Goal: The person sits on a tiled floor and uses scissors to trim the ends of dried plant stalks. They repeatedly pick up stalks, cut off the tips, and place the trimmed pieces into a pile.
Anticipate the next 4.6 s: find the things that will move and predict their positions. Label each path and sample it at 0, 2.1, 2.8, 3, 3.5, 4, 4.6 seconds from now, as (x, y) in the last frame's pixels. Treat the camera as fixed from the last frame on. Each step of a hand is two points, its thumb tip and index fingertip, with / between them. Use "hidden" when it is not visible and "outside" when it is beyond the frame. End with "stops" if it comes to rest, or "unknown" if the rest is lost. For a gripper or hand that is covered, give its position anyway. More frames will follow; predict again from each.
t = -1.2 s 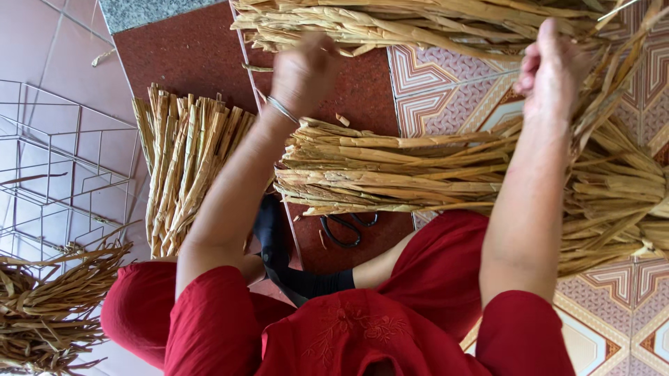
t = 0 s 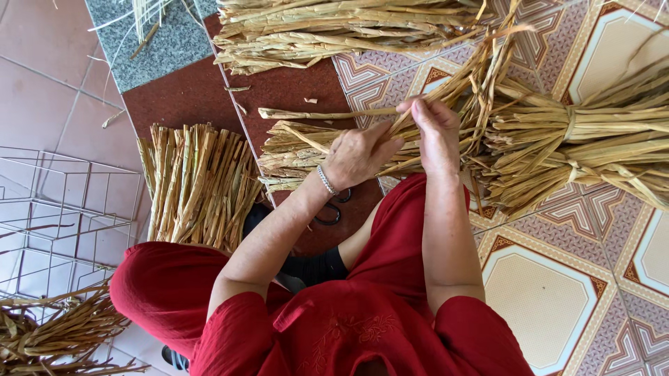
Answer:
long dried plant stalk: (434, 99) (470, 83) (372, 169) (354, 168) (349, 167) (354, 169) (362, 178)
left hand: (397, 145)/(390, 130) (427, 134)/(431, 157) (371, 180)/(376, 172) (332, 181)/(330, 159) (315, 159)/(312, 153) (322, 174)/(314, 160) (348, 201)/(349, 171)
right hand: (417, 104)/(410, 104) outside (368, 185)/(361, 148) (376, 173)/(378, 163) (377, 173)/(376, 173) (372, 175)/(370, 164) (378, 166)/(371, 161)

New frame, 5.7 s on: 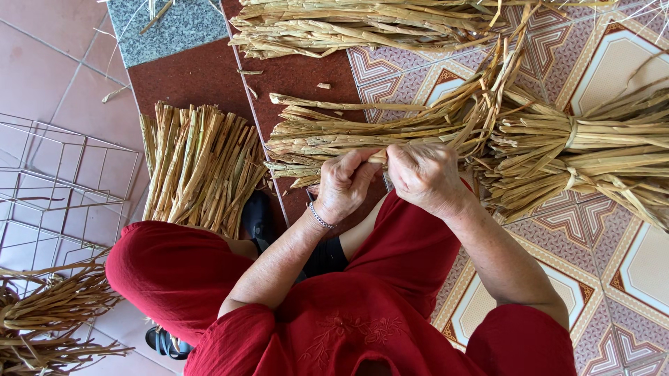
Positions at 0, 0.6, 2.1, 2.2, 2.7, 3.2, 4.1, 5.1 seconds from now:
long dried plant stalk: (383, 157) (423, 129) (392, 157) (394, 159) (388, 158) (386, 174) (405, 140) (434, 124)
left hand: (375, 162)/(378, 152) (350, 158)/(353, 146) (352, 157)/(349, 156) (356, 164)/(355, 171) (355, 170)/(350, 157) (382, 195)/(381, 161) (364, 160)/(368, 144) (354, 205)/(354, 194)
right hand: (393, 150)/(394, 155) (439, 135)/(448, 109) (403, 159)/(404, 155) (402, 157)/(399, 147) (396, 160)/(395, 156) (395, 162)/(392, 157) (406, 150)/(413, 147) (451, 93)/(447, 99)

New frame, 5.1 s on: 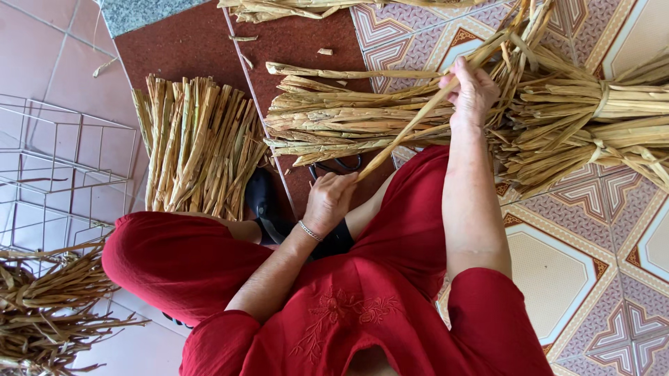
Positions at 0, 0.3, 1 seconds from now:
long dried plant stalk: (441, 94) (422, 89) (423, 107)
left hand: (355, 183)/(355, 173) (370, 161)/(373, 144) (404, 142)/(406, 160)
right hand: (462, 57)/(457, 64) (442, 58)/(427, 64) (437, 74)/(431, 79)

